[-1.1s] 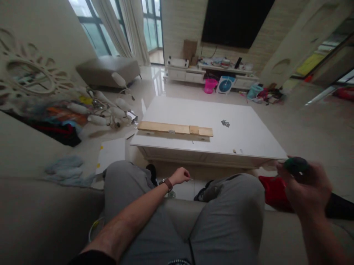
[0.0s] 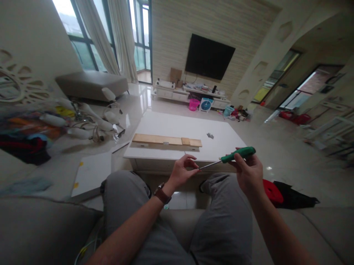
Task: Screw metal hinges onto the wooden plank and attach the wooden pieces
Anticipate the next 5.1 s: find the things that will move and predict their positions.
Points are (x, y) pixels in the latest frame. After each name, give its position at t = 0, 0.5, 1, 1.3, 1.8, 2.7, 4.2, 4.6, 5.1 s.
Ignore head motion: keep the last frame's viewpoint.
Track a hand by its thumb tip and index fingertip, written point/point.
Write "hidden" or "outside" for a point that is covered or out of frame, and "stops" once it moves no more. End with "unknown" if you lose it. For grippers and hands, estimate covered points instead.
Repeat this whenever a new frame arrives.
green-handled screwdriver: (228, 158) (228, 158) (224, 154) (209, 133) (208, 133) (212, 134) (187, 135) stops
small square wooden piece: (186, 141) (186, 141) (186, 141) (186, 141) (186, 141) (188, 142) (167, 153) stops
small dark screw: (197, 169) (200, 167) (198, 159) (189, 141) (190, 135) (194, 133) (170, 140) stops
left hand: (201, 171)/(196, 161) (203, 169)/(198, 162) (200, 161)/(198, 156) (193, 142)/(189, 138) (180, 147)/(184, 140) (185, 142)/(187, 140) (165, 152)/(163, 150) stops
right hand: (235, 153)/(238, 150) (233, 155)/(235, 153) (228, 150)/(231, 150) (210, 129)/(214, 129) (210, 128)/(213, 132) (215, 130)/(217, 133) (189, 128)/(191, 133) stops

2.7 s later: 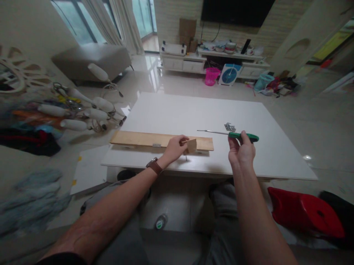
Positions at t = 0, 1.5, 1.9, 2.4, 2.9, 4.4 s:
green-handled screwdriver: (233, 135) (188, 134) (187, 134) (186, 135) (186, 136) (181, 134)
small square wooden piece: (190, 146) (158, 161) (158, 159) (157, 158) (157, 159) (158, 155)
small dark screw: (201, 130) (163, 141) (162, 141) (161, 143) (162, 144) (158, 147)
left hand: (186, 145)/(189, 142) (156, 158)/(155, 153) (157, 158)/(155, 149) (157, 157)/(154, 151) (156, 158)/(155, 152) (157, 153)/(153, 150)
right hand: (242, 128)/(244, 134) (192, 124)/(196, 131) (190, 125)/(195, 131) (189, 127)/(194, 132) (188, 126)/(193, 132) (182, 127)/(190, 128)

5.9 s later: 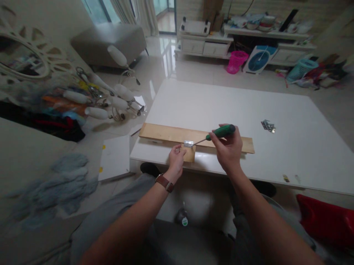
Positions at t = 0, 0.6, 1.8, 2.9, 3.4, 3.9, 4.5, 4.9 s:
green-handled screwdriver: (213, 135) (203, 134) stops
right hand: (210, 135)/(218, 129) (199, 136)/(209, 119) (204, 135)/(206, 120) (206, 136)/(210, 122) (207, 137)/(215, 122) (206, 136)/(212, 122) (205, 135)/(210, 120) (207, 135)/(209, 117)

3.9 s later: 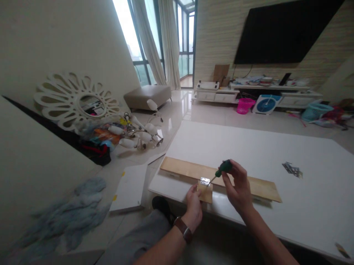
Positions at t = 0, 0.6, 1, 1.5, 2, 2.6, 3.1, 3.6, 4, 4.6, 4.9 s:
right hand: (224, 175)/(229, 163) (223, 175)/(227, 161) (225, 174)/(226, 159) (221, 170)/(219, 154) (220, 171)/(216, 156) (218, 172)/(219, 160) stops

